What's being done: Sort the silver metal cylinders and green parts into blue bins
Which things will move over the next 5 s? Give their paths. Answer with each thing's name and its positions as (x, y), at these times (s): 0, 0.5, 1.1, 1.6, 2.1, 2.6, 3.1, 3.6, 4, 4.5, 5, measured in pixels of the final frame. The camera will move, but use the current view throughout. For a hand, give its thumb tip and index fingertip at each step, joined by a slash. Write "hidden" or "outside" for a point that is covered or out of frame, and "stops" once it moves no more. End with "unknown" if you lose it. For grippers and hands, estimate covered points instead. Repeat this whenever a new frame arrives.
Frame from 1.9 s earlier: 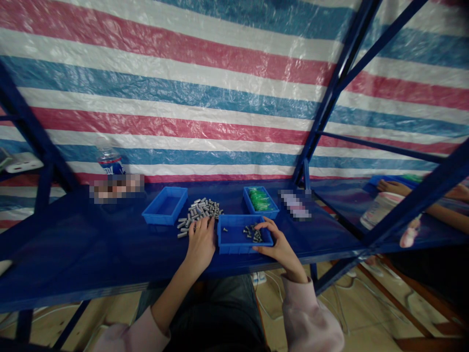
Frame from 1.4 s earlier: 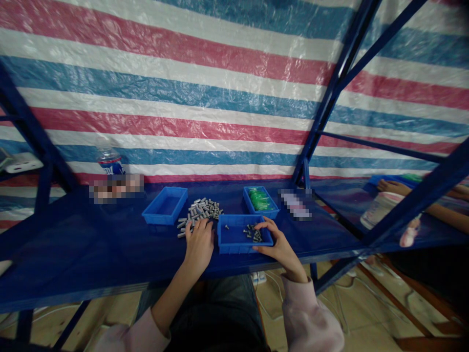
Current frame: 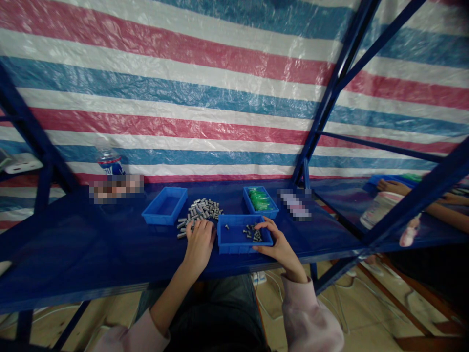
small silver metal cylinder: hidden hidden hidden hidden hidden hidden hidden hidden (218, 222) (231, 237) hidden
left hand: (212, 229)/(215, 229) (211, 223)/(212, 222) (220, 229)/(223, 225) (211, 225)/(213, 217) (209, 229)/(213, 221) (207, 228)/(208, 223) (208, 228)/(209, 226) (209, 226)/(210, 222) (217, 226)/(216, 221) (213, 226)/(218, 217) (212, 232)/(222, 218)

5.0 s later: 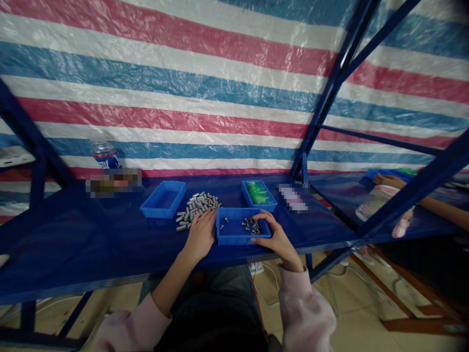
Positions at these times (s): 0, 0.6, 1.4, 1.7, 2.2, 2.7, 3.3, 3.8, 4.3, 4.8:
small silver metal cylinder: hidden hidden (209, 210) (219, 214) hidden hidden hidden hidden hidden hidden
left hand: (211, 225)/(220, 212) (208, 223)/(216, 214) (208, 216)/(212, 208) (217, 220)/(221, 212) (218, 222)/(222, 213) (210, 219)/(214, 210) (210, 226)/(220, 212) (208, 225)/(218, 216) (209, 225)/(217, 220) (210, 224)/(215, 222)

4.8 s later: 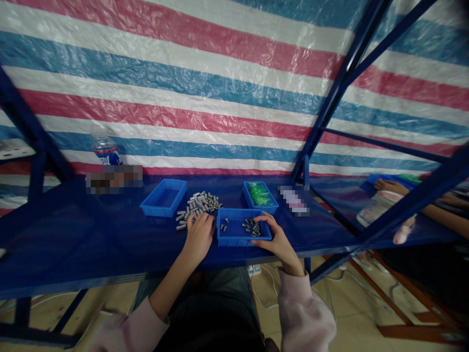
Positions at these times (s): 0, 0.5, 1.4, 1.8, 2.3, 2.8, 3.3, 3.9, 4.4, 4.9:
blue plastic bin with silver cylinders: (244, 227) (244, 227) (243, 227) (243, 227) (244, 227) (244, 227) (243, 226) (252, 215) (244, 224) (243, 230)
small silver metal cylinder: hidden hidden hidden hidden (209, 216) (222, 220) hidden hidden hidden hidden
left hand: (211, 224)/(216, 222) (211, 216)/(214, 208) (209, 226)/(219, 220) (210, 223)/(213, 217) (208, 219)/(211, 211) (218, 220)/(217, 208) (212, 219)/(216, 209) (214, 223)/(218, 217) (212, 222)/(216, 214) (217, 211)/(228, 204)
right hand: (251, 241)/(255, 221) (251, 241)/(255, 222) (252, 242)/(255, 221) (252, 241)/(255, 221) (252, 241)/(255, 221) (252, 241)/(255, 221) (252, 241)/(257, 224) (262, 229)/(278, 203) (253, 237)/(265, 205) (253, 244)/(260, 208)

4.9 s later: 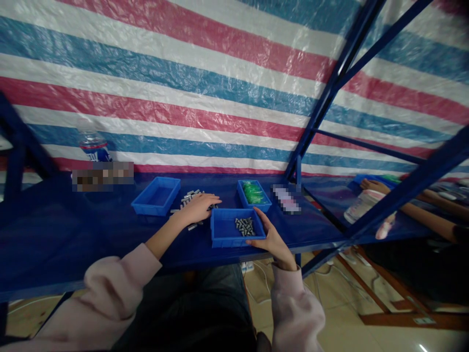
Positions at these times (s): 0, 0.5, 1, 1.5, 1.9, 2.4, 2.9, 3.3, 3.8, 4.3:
small silver metal cylinder: hidden hidden hidden hidden (218, 196) (219, 211) (219, 220) stops
left hand: (211, 209)/(222, 203) (221, 212)/(227, 213) (215, 210)/(221, 209) (218, 210)/(223, 211) (219, 196)/(221, 189) (219, 210)/(225, 201) (212, 208)/(218, 204) (215, 212)/(219, 210) (214, 214)/(220, 212) (210, 217)/(212, 216)

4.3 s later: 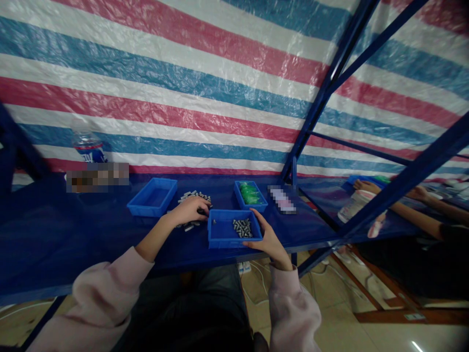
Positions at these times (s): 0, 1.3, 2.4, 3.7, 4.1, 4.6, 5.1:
small silver metal cylinder: hidden hidden (203, 215) (227, 220) stops
small silver metal cylinder: hidden hidden hidden hidden hidden (214, 207) (215, 225)
left hand: (207, 218)/(209, 217) (198, 218)/(201, 216) (203, 217)/(203, 221) (207, 213)/(210, 214) (206, 216)/(211, 216) (214, 208)/(216, 196) (214, 209)/(216, 199)

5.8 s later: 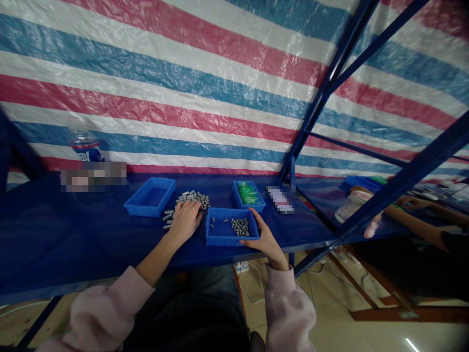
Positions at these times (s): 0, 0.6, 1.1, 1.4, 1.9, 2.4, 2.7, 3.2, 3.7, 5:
small silver metal cylinder: hidden (206, 205) (213, 211) (218, 235) hidden hidden hidden hidden hidden hidden
small silver metal cylinder: hidden hidden hidden hidden hidden (204, 206) (209, 206) (219, 234) stops
left hand: (201, 211)/(202, 210) (206, 207)/(210, 201) (213, 212)/(214, 202) (205, 206)/(209, 200) (205, 213)/(209, 213) (204, 207)/(206, 208) (209, 206)/(208, 205) (216, 219)/(216, 216) (202, 208)/(207, 204) (203, 211)/(206, 211)

